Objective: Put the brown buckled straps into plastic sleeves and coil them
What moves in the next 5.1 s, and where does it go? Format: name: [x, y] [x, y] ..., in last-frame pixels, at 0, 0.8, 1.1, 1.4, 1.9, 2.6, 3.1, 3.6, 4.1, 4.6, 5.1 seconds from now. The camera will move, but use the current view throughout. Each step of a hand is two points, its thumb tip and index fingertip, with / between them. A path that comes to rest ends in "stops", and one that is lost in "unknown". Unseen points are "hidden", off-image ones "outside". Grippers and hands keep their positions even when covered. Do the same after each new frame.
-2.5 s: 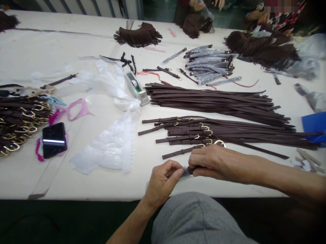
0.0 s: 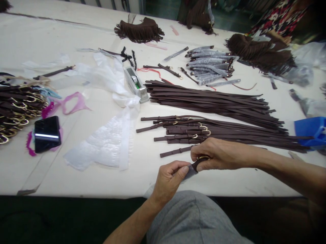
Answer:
brown buckled strap: [201, 161] [197, 160] [196, 153] [196, 145] [193, 138] [189, 147] [178, 148] [178, 151] [167, 137] [166, 180] hidden
clear plastic sleeve: [187, 173] [184, 170] [176, 167] [166, 170] [157, 184] [159, 183] [151, 188] [175, 153] [167, 141] [166, 180] hidden
left hand: [189, 170]/[191, 165] [184, 168]/[185, 165] [177, 159]/[179, 162] [178, 148]/[178, 151] [174, 142]/[173, 147] [170, 145]/[169, 149] [170, 143]/[170, 149] [172, 142]/[172, 148] [162, 131]/[162, 132] [170, 125]/[171, 115] unknown
right hand: [198, 169]/[197, 165] [193, 170]/[196, 169] [199, 160]/[200, 156] [208, 147]/[210, 145] [213, 140]/[216, 138] [219, 140]/[220, 139] [202, 139]/[208, 139] [198, 141]/[195, 143] [169, 143]/[163, 124] [167, 135]/[161, 136] unknown

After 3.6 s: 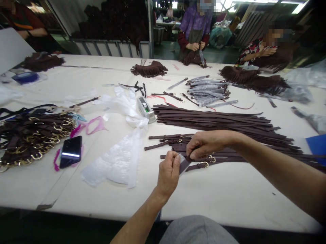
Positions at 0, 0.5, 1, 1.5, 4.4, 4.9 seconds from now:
brown buckled strap: [182, 165] [173, 152] [172, 188] [197, 178] [237, 140] [178, 131]
clear plastic sleeve: [179, 166] [173, 155] [172, 188] [197, 178] [237, 140] [178, 131]
left hand: [177, 157]/[177, 162] [168, 147]/[168, 148] [174, 142]/[175, 135] [163, 103]/[157, 120] [203, 92]/[229, 123] [153, 73]/[182, 85]
right hand: [197, 155]/[196, 158] [174, 157]/[169, 141] [172, 150]/[168, 152] [162, 112]/[163, 104] unknown

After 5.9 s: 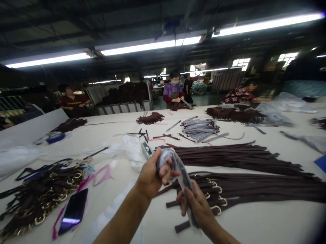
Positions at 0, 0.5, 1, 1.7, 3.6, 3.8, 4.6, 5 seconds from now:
brown buckled strap: [173, 163] [179, 177] [184, 202] [220, 234] hidden [234, 227] outside outside
clear plastic sleeve: [173, 163] [179, 177] [184, 202] [220, 234] hidden [234, 227] outside outside
left hand: [160, 150]/[171, 163] [179, 166]/[186, 174] [195, 219]/[189, 214] outside unknown
right hand: [185, 190]/[182, 191] [187, 202]/[188, 218] [198, 201]/[202, 214] outside unknown

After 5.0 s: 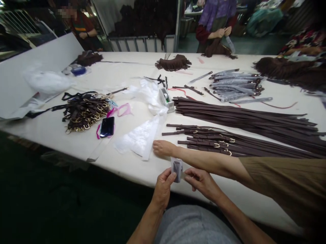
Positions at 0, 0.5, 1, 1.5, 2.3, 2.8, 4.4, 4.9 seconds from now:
brown buckled strap: [177, 170] [164, 157] [174, 155] [172, 156] [171, 155] [171, 154] hidden [185, 145]
clear plastic sleeve: [177, 170] [164, 157] [174, 155] [172, 156] [171, 155] [171, 154] hidden [185, 145]
tan paper strip: [187, 175] [170, 166] [179, 164] [175, 159] hidden hidden hidden hidden
tan paper strip: hidden hidden hidden hidden hidden hidden outside [237, 157]
left hand: [176, 173]/[180, 167] [164, 160]/[166, 158] [177, 162]/[179, 159] [172, 161]/[176, 158] stops
right hand: [184, 175]/[183, 177] [171, 165]/[172, 167] [184, 171]/[178, 166] [179, 164]/[175, 164] [175, 159]/[176, 162] [176, 161]/[176, 161] outside [247, 162]/[245, 166]

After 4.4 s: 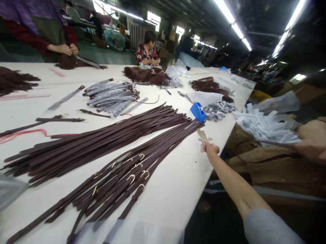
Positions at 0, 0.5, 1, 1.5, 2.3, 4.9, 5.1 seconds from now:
tan paper strip: [203, 138] [151, 199] outside outside outside hidden outside
right hand: [204, 140]/[203, 141] [159, 200]/[162, 201] outside outside outside outside outside

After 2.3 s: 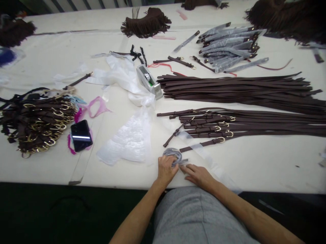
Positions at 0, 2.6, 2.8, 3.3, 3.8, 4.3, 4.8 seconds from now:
brown buckled strap: [173, 157] hidden [182, 152] [175, 155] [171, 156] stops
clear plastic sleeve: [173, 157] hidden [182, 152] [175, 155] [171, 156] stops
tan paper strip: [183, 168] hidden [193, 163] [183, 167] hidden hidden hidden
right hand: [188, 177]/[183, 171] [222, 153]/[217, 153] [193, 162]/[190, 165] [189, 170]/[182, 167] [180, 167]/[174, 167] [176, 162]/[175, 159] [176, 162]/[178, 163]

